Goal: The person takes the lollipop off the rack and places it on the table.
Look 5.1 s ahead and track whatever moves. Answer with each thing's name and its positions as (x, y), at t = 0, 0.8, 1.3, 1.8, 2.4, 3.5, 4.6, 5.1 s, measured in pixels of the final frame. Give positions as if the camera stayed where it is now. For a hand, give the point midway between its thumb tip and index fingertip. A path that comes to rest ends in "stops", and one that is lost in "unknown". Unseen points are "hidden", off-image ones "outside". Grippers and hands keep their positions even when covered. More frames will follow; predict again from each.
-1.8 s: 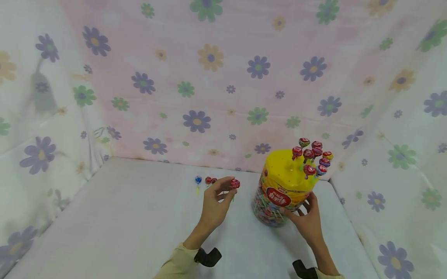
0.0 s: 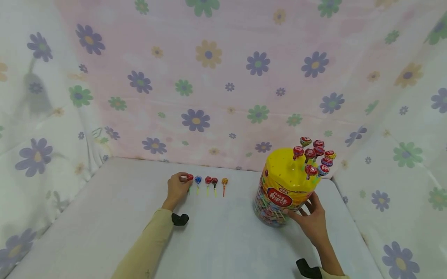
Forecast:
pink-red lollipop with yellow stick: (298, 152) (298, 152) (298, 152) (298, 152) (298, 152) (297, 153) (272, 167) (253, 179)
left hand: (186, 178) (185, 179) (188, 178) (221, 172) (269, 159) (294, 155) (269, 169) (250, 180)

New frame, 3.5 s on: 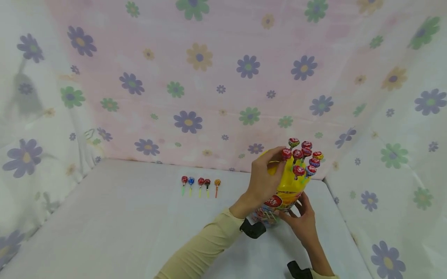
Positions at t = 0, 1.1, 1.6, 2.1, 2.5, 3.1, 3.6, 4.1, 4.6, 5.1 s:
pink-red lollipop with yellow stick: (286, 154) (261, 168) (243, 180) (226, 188) (205, 192) (179, 184) (178, 179) stops
left hand: (282, 155) (259, 169) (240, 181) (223, 189) (201, 193) (175, 185) (173, 181) (175, 181) (172, 186) (209, 186)

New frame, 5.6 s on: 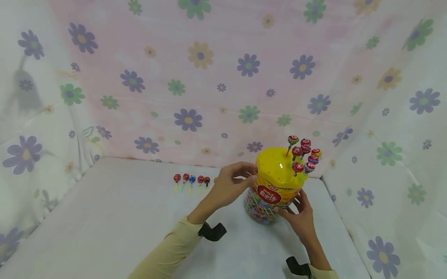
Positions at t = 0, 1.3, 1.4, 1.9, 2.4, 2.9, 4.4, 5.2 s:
green lollipop with red stick: (293, 140) (293, 141) (294, 142) (276, 141) (242, 160) (227, 177) (166, 180) (170, 177)
left hand: (251, 172) (288, 142) (289, 141) (273, 143) (241, 162) (225, 178) (164, 181) (167, 178)

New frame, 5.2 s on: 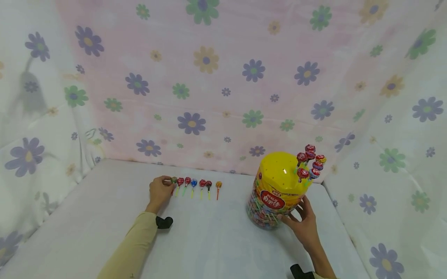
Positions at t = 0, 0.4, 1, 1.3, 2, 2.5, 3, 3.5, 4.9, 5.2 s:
red lollipop with yellow stick: (302, 174) (302, 174) (302, 174) (302, 174) (302, 174) (303, 174) (303, 175) (299, 162) (216, 200) (212, 197)
left hand: (169, 181) (168, 186) (197, 195) (229, 204) (292, 183) (298, 176) (299, 175) (293, 164) (213, 199) (209, 197)

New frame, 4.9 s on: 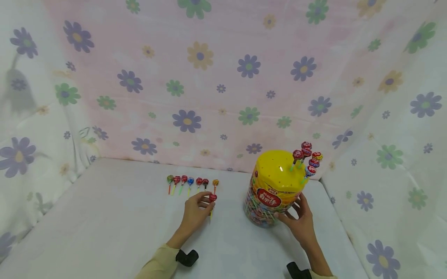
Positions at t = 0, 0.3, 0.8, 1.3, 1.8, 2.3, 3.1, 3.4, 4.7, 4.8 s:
dark red lollipop with green stick: (298, 155) (298, 155) (298, 155) (298, 155) (298, 155) (298, 155) (298, 155) (299, 156) (273, 167) (268, 169)
left hand: (209, 198) (206, 196) (206, 192) (206, 193) (216, 195) (252, 191) (290, 156) (292, 160) (270, 169) (265, 173)

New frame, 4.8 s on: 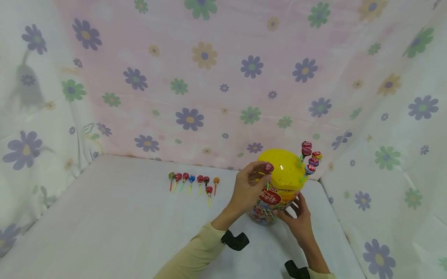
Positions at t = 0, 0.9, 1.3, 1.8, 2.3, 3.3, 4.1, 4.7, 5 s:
dark red lollipop with green stick: (268, 168) (221, 186) (207, 191) (202, 189) (202, 188) hidden (203, 189) stops
left hand: (266, 171) (218, 188) (202, 193) (199, 190) (199, 190) (210, 179) (280, 177) (306, 174) (306, 174)

